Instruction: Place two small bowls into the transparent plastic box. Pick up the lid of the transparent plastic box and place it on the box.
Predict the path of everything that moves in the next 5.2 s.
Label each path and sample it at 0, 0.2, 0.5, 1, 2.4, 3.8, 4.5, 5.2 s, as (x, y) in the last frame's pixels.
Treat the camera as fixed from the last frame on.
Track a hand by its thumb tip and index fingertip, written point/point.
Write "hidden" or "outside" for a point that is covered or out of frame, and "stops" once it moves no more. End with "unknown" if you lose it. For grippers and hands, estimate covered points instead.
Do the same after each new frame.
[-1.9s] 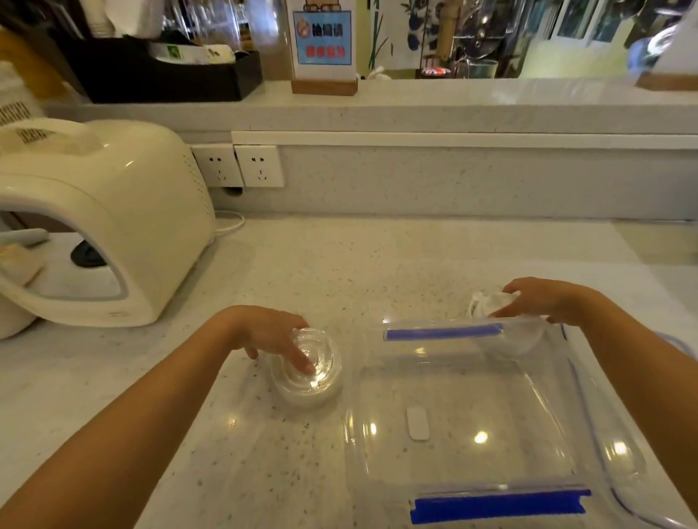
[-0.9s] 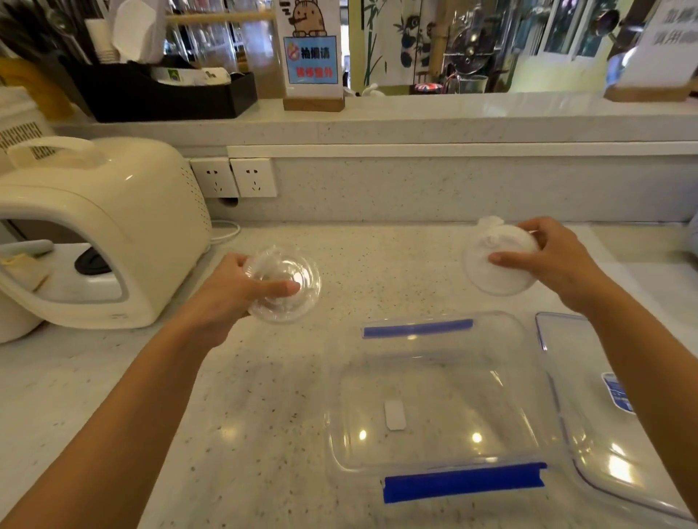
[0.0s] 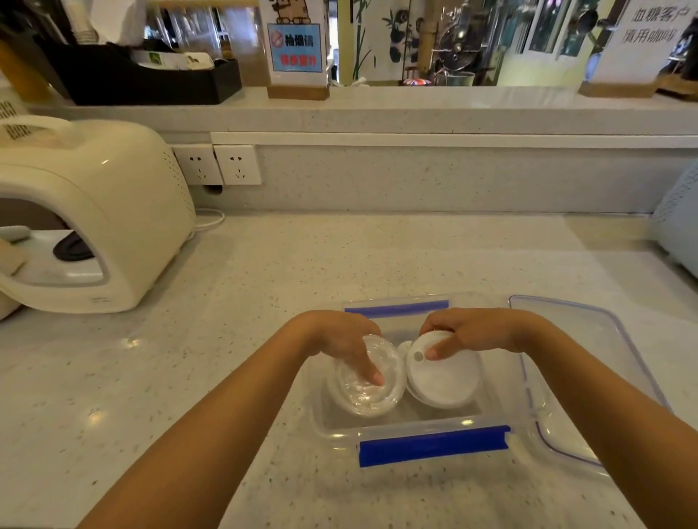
small clear plastic bowl: (366, 376) (361, 376) (363, 379) (378, 376) (385, 359) (366, 360) stops
small white plastic bowl: (443, 370) (443, 368) (444, 372) (439, 374) (461, 362) (451, 364) stops
clear box lid with blue rim and label: (589, 376) (589, 376) (589, 376) (589, 376) (589, 376) (589, 376) (474, 258) (434, 301)
left hand: (387, 381)/(387, 350) (381, 375)/(385, 342) (398, 353)/(389, 311) (389, 407)/(403, 342) (396, 385)/(401, 350) outside/(671, 378) (522, 293)/(488, 268) (322, 289)/(297, 255)
right hand: (419, 355)/(411, 338) (420, 343)/(415, 333) (427, 332)/(422, 312) (437, 397)/(410, 336) (456, 377)/(448, 340) (690, 439)/outside (633, 333)/(634, 308) (546, 317)/(554, 279)

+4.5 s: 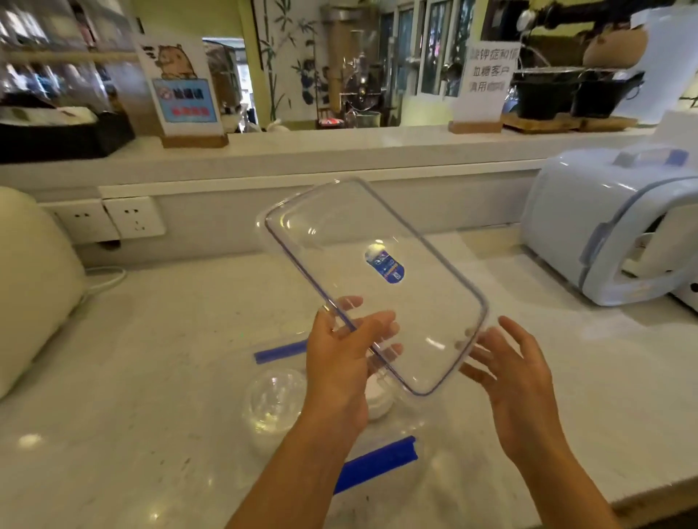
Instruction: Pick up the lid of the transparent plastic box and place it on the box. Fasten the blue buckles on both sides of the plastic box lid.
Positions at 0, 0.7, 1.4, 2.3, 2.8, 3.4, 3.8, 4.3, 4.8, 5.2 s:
clear box lid with blue rim and label: (376, 281) (346, 328) (338, 370) (335, 387) (329, 386) (327, 387) stops
left hand: (395, 313)/(366, 294) (201, 342)/(178, 310) (228, 396)/(237, 398) (233, 432)/(226, 384) (320, 412)/(318, 363) (310, 417)/(317, 366) (314, 410)/(314, 369) (302, 500)/(313, 427) (282, 513)/(304, 446) (316, 475)/(335, 415)
right hand: (487, 331)/(494, 308) (427, 329)/(429, 294) (399, 342)/(390, 339) (410, 354)/(405, 327) (404, 367)/(401, 344) (347, 311)/(353, 339) (338, 324)/(343, 324) (330, 328)/(340, 320) (332, 326)/(335, 315) (332, 326)/(332, 315)

